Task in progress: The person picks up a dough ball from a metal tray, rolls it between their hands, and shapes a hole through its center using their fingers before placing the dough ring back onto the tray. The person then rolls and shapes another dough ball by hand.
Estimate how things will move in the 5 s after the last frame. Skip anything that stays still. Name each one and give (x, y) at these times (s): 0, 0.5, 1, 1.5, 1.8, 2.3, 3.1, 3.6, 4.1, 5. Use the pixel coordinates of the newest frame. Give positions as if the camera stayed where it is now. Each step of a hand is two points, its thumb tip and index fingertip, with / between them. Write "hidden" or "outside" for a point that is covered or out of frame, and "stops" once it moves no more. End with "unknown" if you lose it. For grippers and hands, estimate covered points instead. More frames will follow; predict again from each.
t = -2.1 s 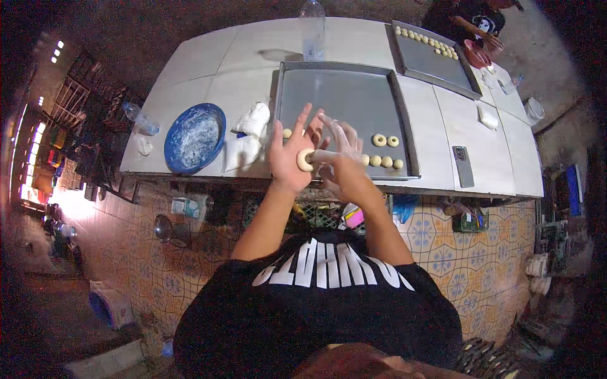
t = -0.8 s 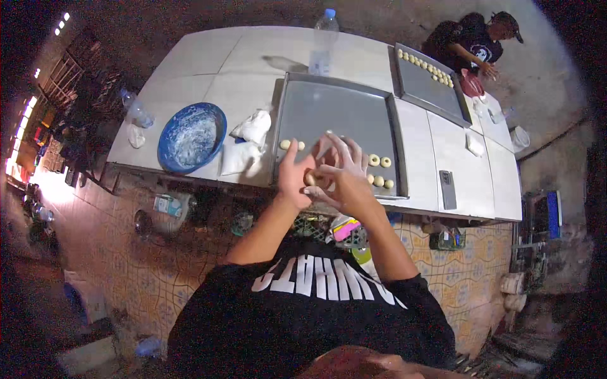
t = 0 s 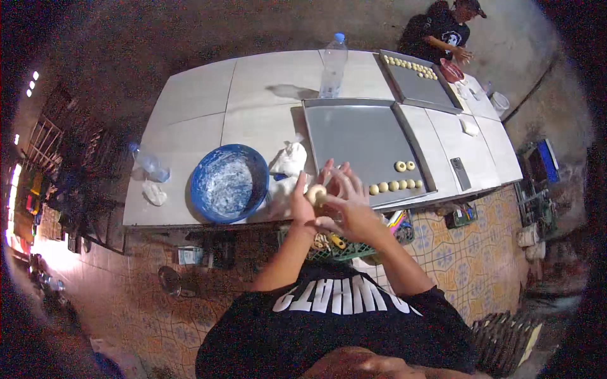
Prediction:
small pale dough ring: (317, 195) (290, 214) (285, 219) (288, 226) (280, 228) (276, 229) (280, 223) (286, 220) (288, 221) (276, 221)
left hand: (299, 171)/(332, 161) (271, 185)/(303, 174) (269, 196)/(299, 183) (267, 204)/(296, 190) (262, 203)/(291, 190) (263, 208)/(293, 195) (266, 205)/(295, 191) (267, 200)/(296, 187) (269, 197)/(296, 185) (264, 197)/(292, 183)
right hand: (317, 229)/(319, 206) (291, 238)/(296, 223) (286, 245)/(289, 228) (283, 249)/(288, 231) (279, 250)/(284, 233) (278, 252)/(282, 232) (277, 248)/(284, 230) (281, 241)/(288, 226) (282, 239)/(290, 221) (274, 240)/(282, 222)

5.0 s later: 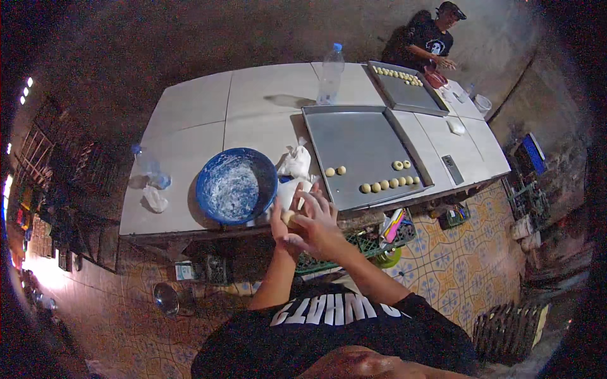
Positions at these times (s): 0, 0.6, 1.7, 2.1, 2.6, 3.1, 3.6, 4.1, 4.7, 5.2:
left hand: (276, 196)/(302, 182) (271, 199)/(297, 185) (278, 196)/(305, 184) (282, 194)/(309, 182) (283, 194)/(308, 183) (280, 194)/(307, 182) (282, 194)/(308, 184) (277, 189)/(305, 176) (269, 186)/(298, 171) (268, 185)/(296, 170)

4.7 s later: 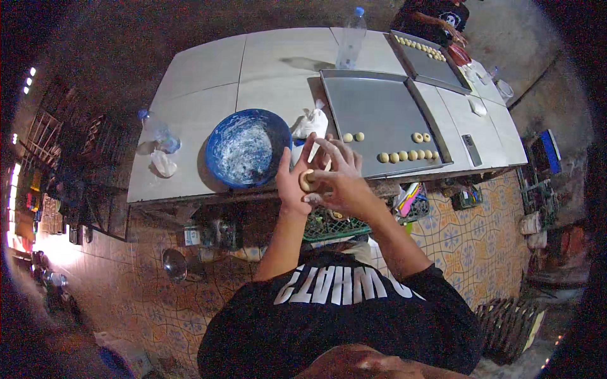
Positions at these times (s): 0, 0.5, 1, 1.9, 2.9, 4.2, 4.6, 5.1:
small pale dough ring: (308, 180) (308, 175) (310, 176) (306, 168) (312, 174) (312, 171) (307, 173) (301, 169)
left hand: (282, 149)/(314, 134) (282, 148)/(312, 133) (280, 148)/(311, 134) (274, 149)/(303, 132) (296, 151)/(313, 147) (290, 152)/(309, 153) (283, 152)/(306, 149) (280, 149)/(303, 142)

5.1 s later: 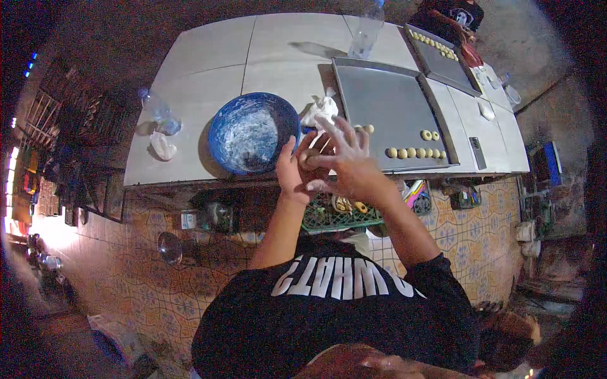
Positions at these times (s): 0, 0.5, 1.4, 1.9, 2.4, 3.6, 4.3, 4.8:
small pale dough ring: (309, 160) (312, 161) (312, 156) (324, 162) (324, 158) (327, 169) (324, 175) (319, 183)
left hand: (288, 137)/(313, 132) (282, 137)/(305, 132) (286, 136)/(317, 122) (290, 137)/(323, 120) (287, 138)/(321, 122) (295, 141)/(328, 127) (298, 143)/(331, 129) (293, 144)/(327, 130)
right hand: (313, 185)/(313, 161) (312, 184)/(313, 161) (315, 188)/(317, 167) (318, 188)/(320, 167) (315, 184)/(320, 165) (323, 186)/(324, 170) (323, 192)/(324, 175) (320, 197)/(322, 179)

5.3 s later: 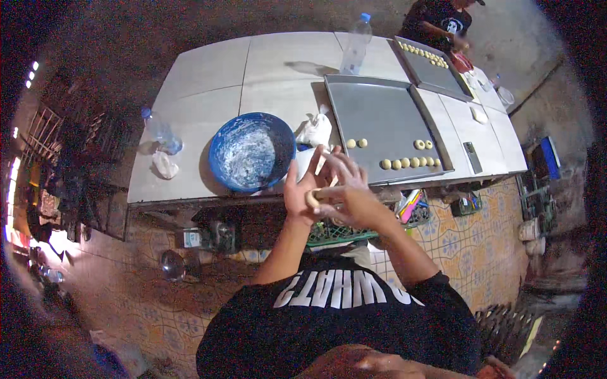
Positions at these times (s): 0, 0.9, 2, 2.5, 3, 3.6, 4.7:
small pale dough ring: (313, 198) (308, 192) (319, 185) (313, 183) (313, 192) (311, 191) (305, 198)
left hand: (289, 161)/(321, 146) (287, 160)/(318, 145) (286, 160)/(320, 145) (286, 161)/(319, 145) (285, 159)/(317, 142) (286, 161)/(314, 144) (278, 161)/(306, 144)
right hand: (317, 213)/(318, 192) (311, 216)/(313, 198) (315, 211)/(316, 190) (314, 213)/(316, 197) (323, 206)/(324, 186) (313, 210)/(315, 195) (304, 213)/(307, 195)

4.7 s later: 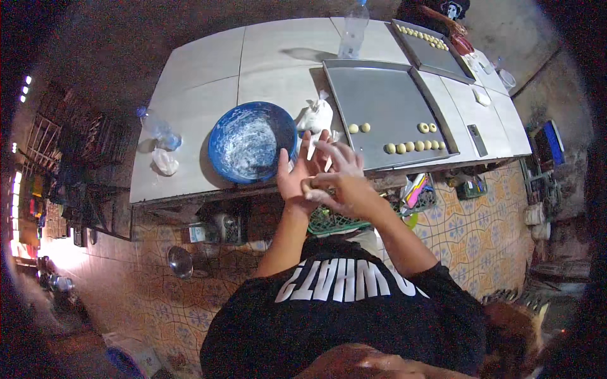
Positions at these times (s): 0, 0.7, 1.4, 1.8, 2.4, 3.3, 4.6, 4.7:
small pale dough ring: (309, 187) (303, 181) (311, 173) (321, 176) (315, 179) (316, 184) (311, 181) (321, 179)
left hand: (280, 150)/(308, 131) (275, 151)/(303, 132) (284, 150)/(314, 131) (288, 150)/(318, 133) (290, 151)/(321, 133) (288, 154)/(318, 138) (283, 151)/(317, 133) (284, 150)/(318, 134)

